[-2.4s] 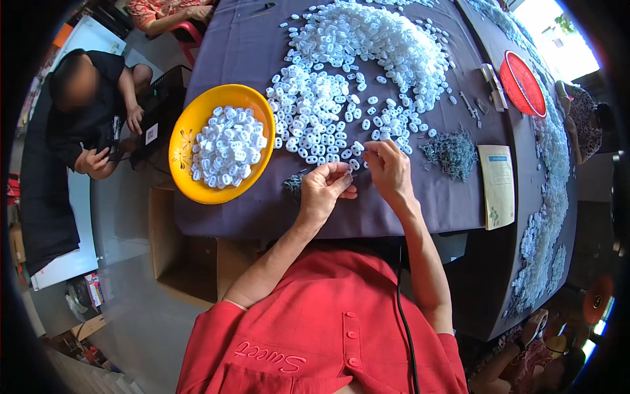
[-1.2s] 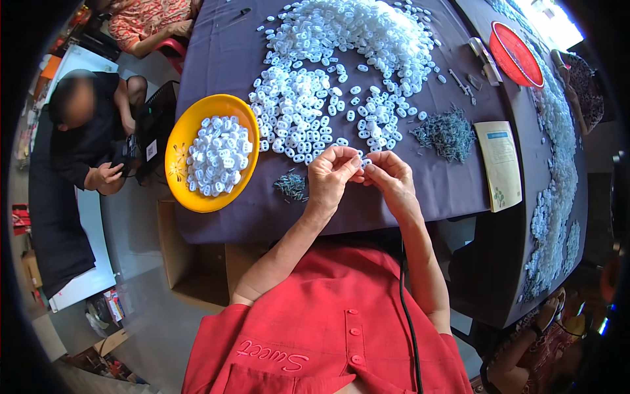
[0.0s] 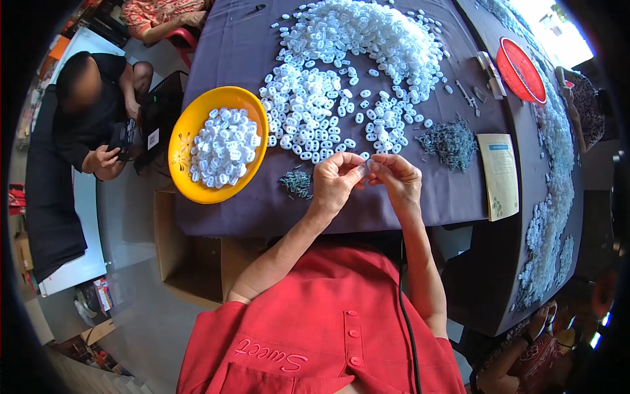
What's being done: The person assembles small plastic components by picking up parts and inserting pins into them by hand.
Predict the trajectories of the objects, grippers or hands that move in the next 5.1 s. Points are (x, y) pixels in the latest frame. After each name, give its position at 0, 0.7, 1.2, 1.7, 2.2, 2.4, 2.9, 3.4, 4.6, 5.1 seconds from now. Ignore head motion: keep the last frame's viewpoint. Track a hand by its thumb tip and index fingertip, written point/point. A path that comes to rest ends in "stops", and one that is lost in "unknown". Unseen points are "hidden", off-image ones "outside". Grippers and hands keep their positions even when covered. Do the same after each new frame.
white oval plastic shell: (365, 169) (368, 157) (373, 162) (373, 168) (373, 169) (374, 169) (370, 173) (370, 175) (352, 169) (223, 155)
white oval plastic cover: (373, 165) (371, 156) (375, 161) (374, 168) (373, 169) (375, 169) (371, 173) (371, 175) (352, 169) (224, 155)
left hand: (364, 165)/(363, 163) (363, 157)/(363, 151) (368, 160)/(370, 154) (367, 161)/(369, 158) (368, 161)/(369, 159) (369, 162)/(370, 161) (364, 165)/(363, 166) (365, 168)/(365, 169) (345, 167)/(348, 164) (218, 153)/(217, 146)
right hand: (375, 164)/(374, 157) (371, 166)/(371, 149) (376, 173)/(373, 153) (368, 175)/(370, 157) (368, 176)/(369, 158) (371, 177)/(371, 159) (367, 178)/(368, 166) (370, 178)/(370, 167) (373, 178)/(377, 167) (429, 157)/(430, 152)

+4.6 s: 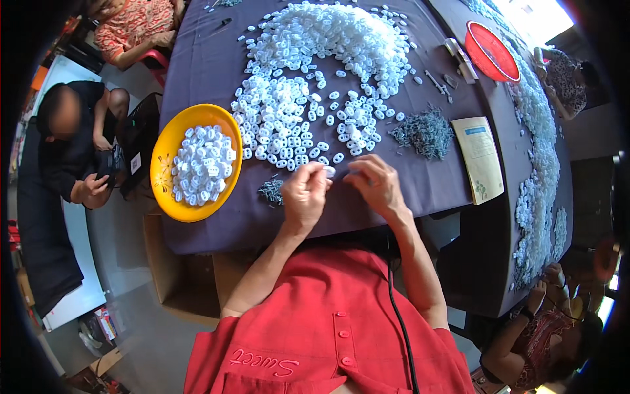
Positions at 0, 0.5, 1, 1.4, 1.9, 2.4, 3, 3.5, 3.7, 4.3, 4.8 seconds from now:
white oval plastic shell: (329, 171) (203, 171) hidden hidden hidden hidden hidden hidden hidden hidden hidden
white oval plastic cover: (330, 171) (204, 171) hidden hidden hidden hidden hidden hidden hidden hidden hidden
white oval plastic shell: hidden hidden hidden hidden hidden hidden (346, 138) (351, 162) (353, 162) (358, 167) (334, 171)
small gray pin: hidden hidden hidden hidden hidden hidden hidden (356, 160) (358, 162) (361, 165) (336, 170)
left hand: (323, 170)/(324, 166) (198, 170)/(197, 164) (210, 154)/(209, 148) (332, 127)/(331, 125) (333, 121)/(329, 117) (336, 106)/(336, 103) (346, 137)/(347, 133) (349, 156)/(350, 153) (355, 158)/(356, 155) (356, 163)/(357, 160) (338, 172)/(340, 165)
right hand: (352, 177)/(354, 166) (406, 150)/(407, 145) (408, 151)/(409, 148) (408, 149)/(407, 149) (406, 155)/(408, 154) (406, 155)/(406, 150) (394, 157)/(394, 154) (361, 164)/(358, 160) (361, 166)/(361, 161) (363, 167)/(364, 161) (352, 170)/(349, 165)

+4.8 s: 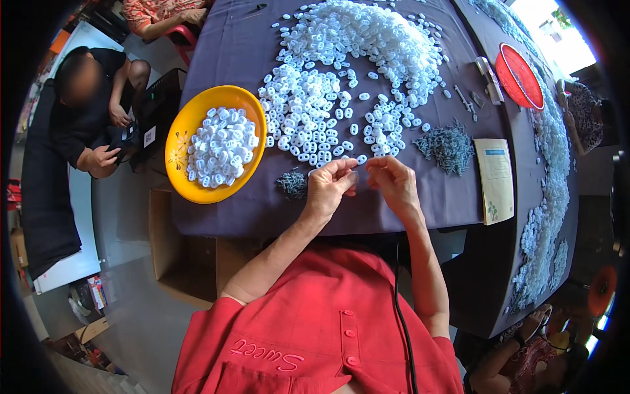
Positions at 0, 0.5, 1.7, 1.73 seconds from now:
white oval plastic shell: (353, 171) (349, 174) (371, 172) (371, 172)
white oval plastic cover: (361, 159) (363, 163) (380, 171) (380, 172)

